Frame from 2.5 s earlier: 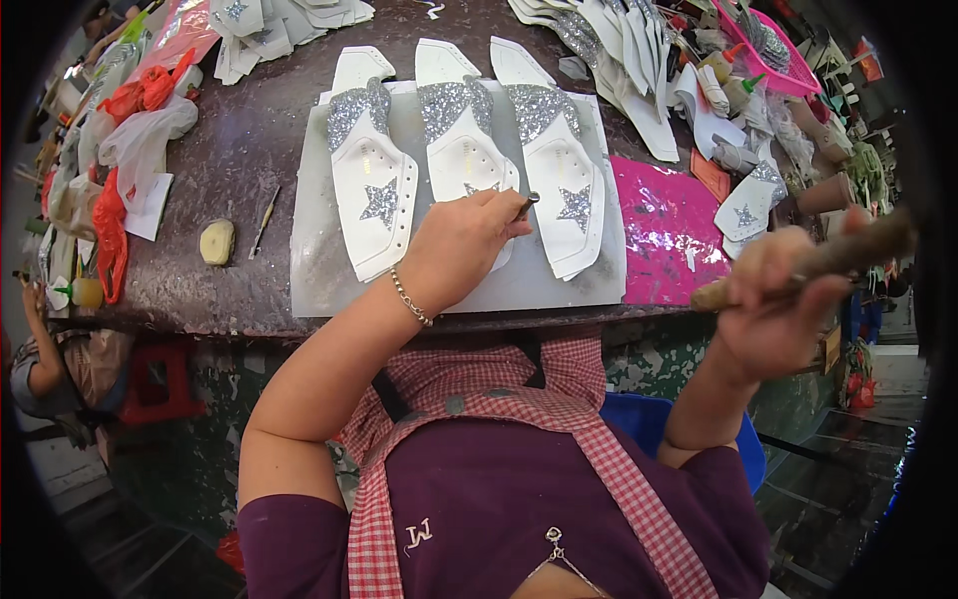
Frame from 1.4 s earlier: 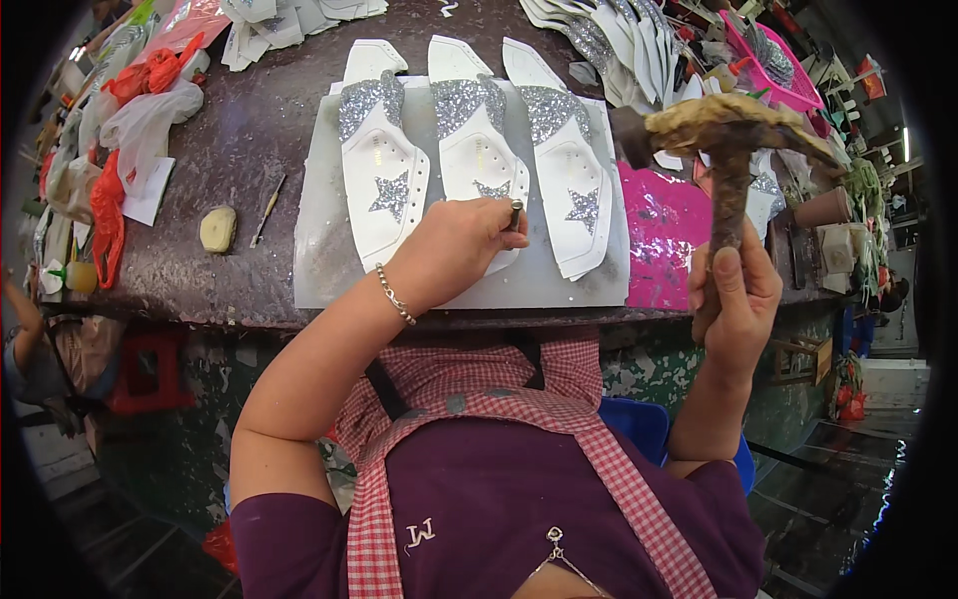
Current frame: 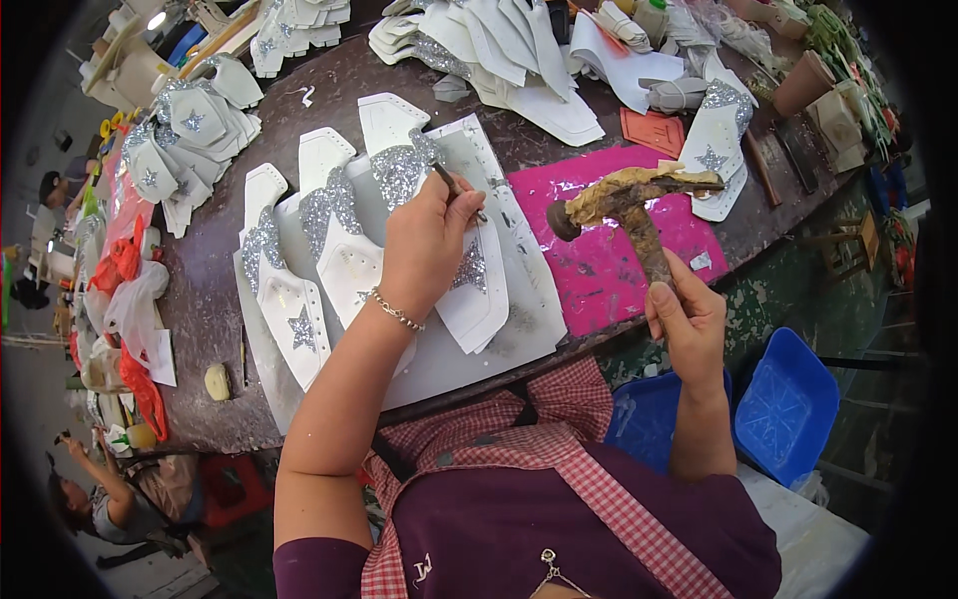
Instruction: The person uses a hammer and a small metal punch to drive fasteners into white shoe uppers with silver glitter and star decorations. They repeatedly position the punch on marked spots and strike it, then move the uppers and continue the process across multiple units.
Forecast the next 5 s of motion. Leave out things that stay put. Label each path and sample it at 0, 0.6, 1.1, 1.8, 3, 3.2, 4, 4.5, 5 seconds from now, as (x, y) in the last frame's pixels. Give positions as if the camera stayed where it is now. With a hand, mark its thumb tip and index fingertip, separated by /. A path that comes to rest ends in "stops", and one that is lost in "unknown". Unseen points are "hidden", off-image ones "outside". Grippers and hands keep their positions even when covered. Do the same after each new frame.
wooden-handled claw hammer: (639, 232) (856, 204) (659, 187) (856, 211) (631, 172) (648, 182) (701, 185) (642, 211) (644, 243)
small metal punch: (454, 187) (492, 185) (444, 189) (498, 195) (506, 223) (459, 213) (490, 240) (463, 232) (467, 245)
left hand: (472, 195)/(465, 197) (501, 207)/(484, 202) (469, 197)/(467, 203) (503, 223)/(488, 217) (504, 246)/(490, 236) (485, 228)/(467, 231) (500, 264)/(485, 253) (484, 241)/(477, 244) (485, 266)/(480, 258)
right hand: (652, 287)/(653, 248) (857, 251)/(838, 141) (675, 257)/(677, 210) (846, 258)/(824, 155) (676, 262)/(675, 183) (671, 252)/(673, 201) (713, 269)/(707, 202) (663, 286)/(669, 228) (656, 307)/(661, 256)

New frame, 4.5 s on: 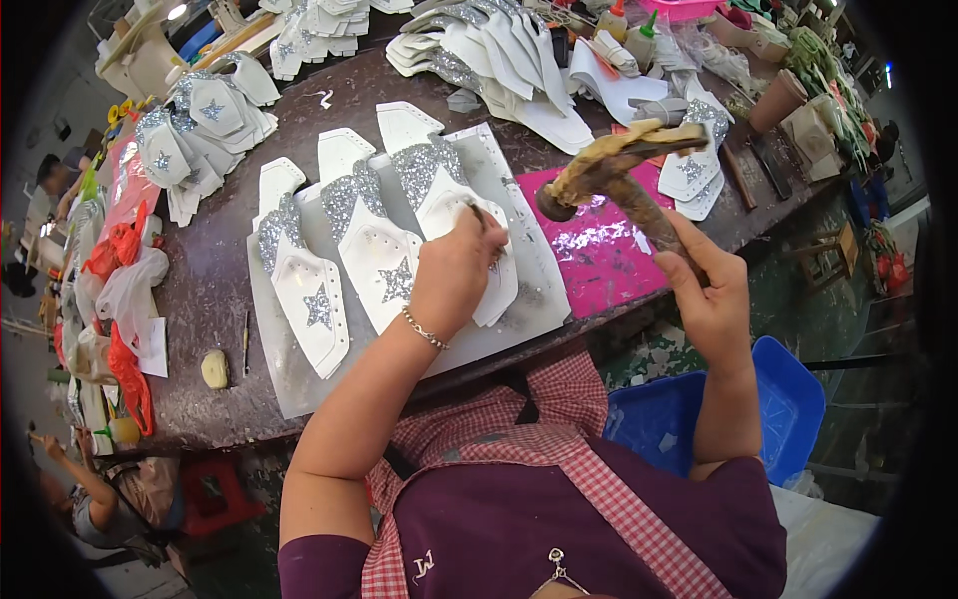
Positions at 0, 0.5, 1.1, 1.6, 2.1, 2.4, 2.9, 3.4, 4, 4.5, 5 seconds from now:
wooden-handled claw hammer: (636, 202) (638, 233) (638, 216) (651, 233) (871, 258) (775, 223) (659, 216) (616, 235) stops
small metal punch: (481, 220) (483, 233) (501, 234) (486, 247) (526, 254) (532, 258) (440, 241) (436, 284) hidden hidden (287, 288)
white glitter-star shoe upper: (370, 237) (370, 237) (370, 237) (370, 237) (370, 237) (370, 237) (370, 237) (370, 237) (370, 237) (365, 249) (356, 262)
white glitter-star shoe upper: (445, 201) (445, 201) (445, 201) (445, 201) (445, 201) (445, 201) (445, 201) (445, 201) (438, 207) (403, 248) (380, 241)
left hand: (500, 229)/(492, 232) (499, 251)/(494, 246) (508, 254)/(495, 254) (501, 265)/(494, 265) (524, 279)/(510, 271) (528, 279)/(513, 272) (451, 242)/(457, 252) (452, 283)/(456, 287) (287, 291)/(261, 279) (301, 296)/(278, 276) (306, 289)/(308, 275)
right hand: (659, 256)/(661, 208) (654, 279)/(654, 238) (658, 269)/(660, 220) (661, 286)/(663, 243) (870, 317)/(861, 196) (731, 319)/(738, 235) (658, 269)/(666, 230) (610, 250)/(617, 217) (430, 211)/(436, 154) (384, 228)/(386, 180) (370, 220)/(386, 170)

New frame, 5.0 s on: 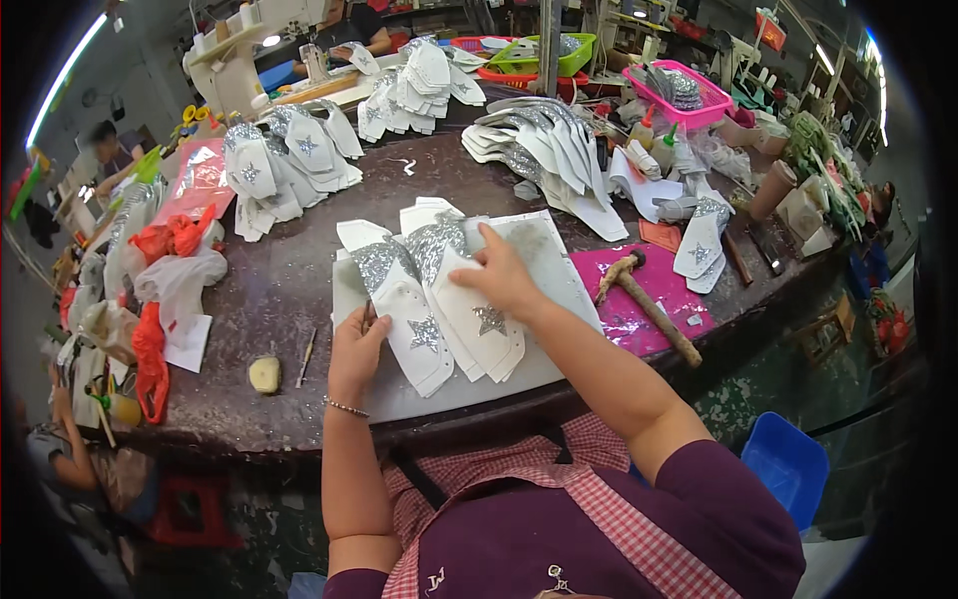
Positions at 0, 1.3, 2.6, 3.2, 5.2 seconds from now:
small metal punch: (367, 314) hidden (477, 352) hidden (453, 338)
white glitter-star shoe upper: (395, 297) (714, 230) hidden hidden hidden
white glitter-star shoe upper: (443, 299) (718, 230) hidden hidden hidden
white glitter-star shoe upper: (464, 288) (713, 230) (698, 228) stops
left hand: (387, 318)/(387, 308) (468, 343)/(464, 339) (483, 354)/(481, 348) (485, 362)/(484, 355) (462, 354)/(473, 347)
right hand: (460, 268)/(473, 233) (705, 222)/(717, 220) (541, 559)/(484, 582) (488, 437)/(420, 422) (455, 261)/(455, 214)

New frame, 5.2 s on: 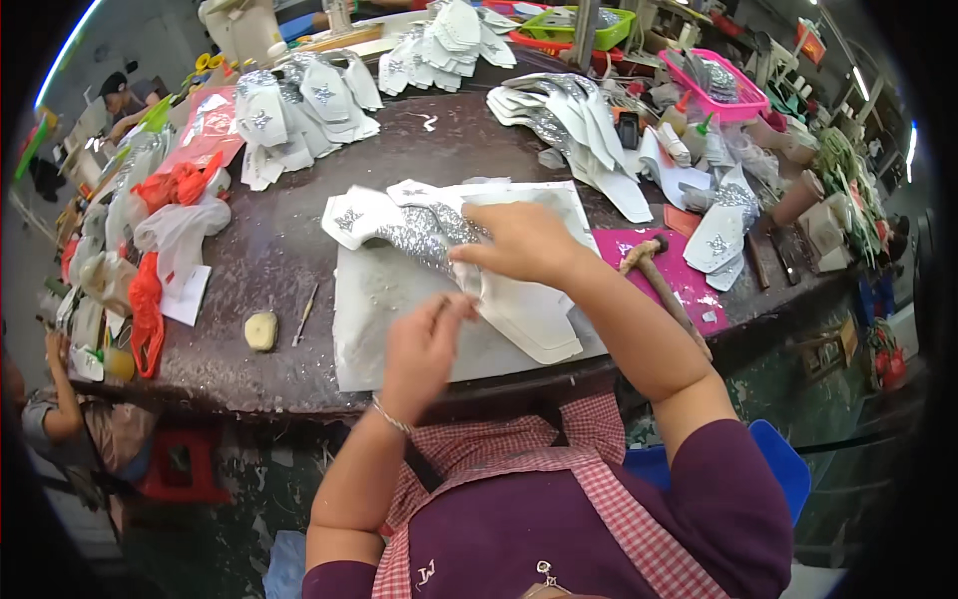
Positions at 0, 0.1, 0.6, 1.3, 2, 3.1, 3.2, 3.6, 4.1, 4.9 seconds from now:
wooden-handled claw hammer: (663, 291) (663, 291) (663, 291) (663, 291) (658, 283) (737, 269) (732, 252) (530, 278) (446, 285) (458, 193)
small metal punch: (464, 304) (409, 269) (432, 258) (463, 243) (402, 277) (250, 307) (246, 305) (304, 303) (325, 301) (348, 279)
white glitter-star shoe upper: (442, 252) (456, 237) (431, 247) (373, 269) stops
white glitter-star shoe upper: (472, 255) (479, 241) (495, 226) (475, 256) (464, 250) stops
white glitter-star shoe upper: (482, 243) (489, 233) (506, 210) (534, 220) (514, 211) stops
left hand: (473, 323)/(485, 316) (430, 261)/(431, 267) (396, 209)/(402, 215) (473, 260)/(445, 215) (408, 294)/(408, 280) (262, 307)/(258, 309) (257, 304)/(254, 307) (309, 296)/(315, 296) (330, 295)/(332, 298) (360, 290)/(351, 293)
right hand: (475, 222)/(480, 172) (465, 235)/(489, 180) (472, 196)/(502, 154) (492, 194)/(519, 152) (630, 301)/(634, 259) (726, 271)/(713, 259) (712, 277)/(697, 262) (534, 319)/(524, 278) (450, 313)/(434, 278) (455, 249)/(446, 214)

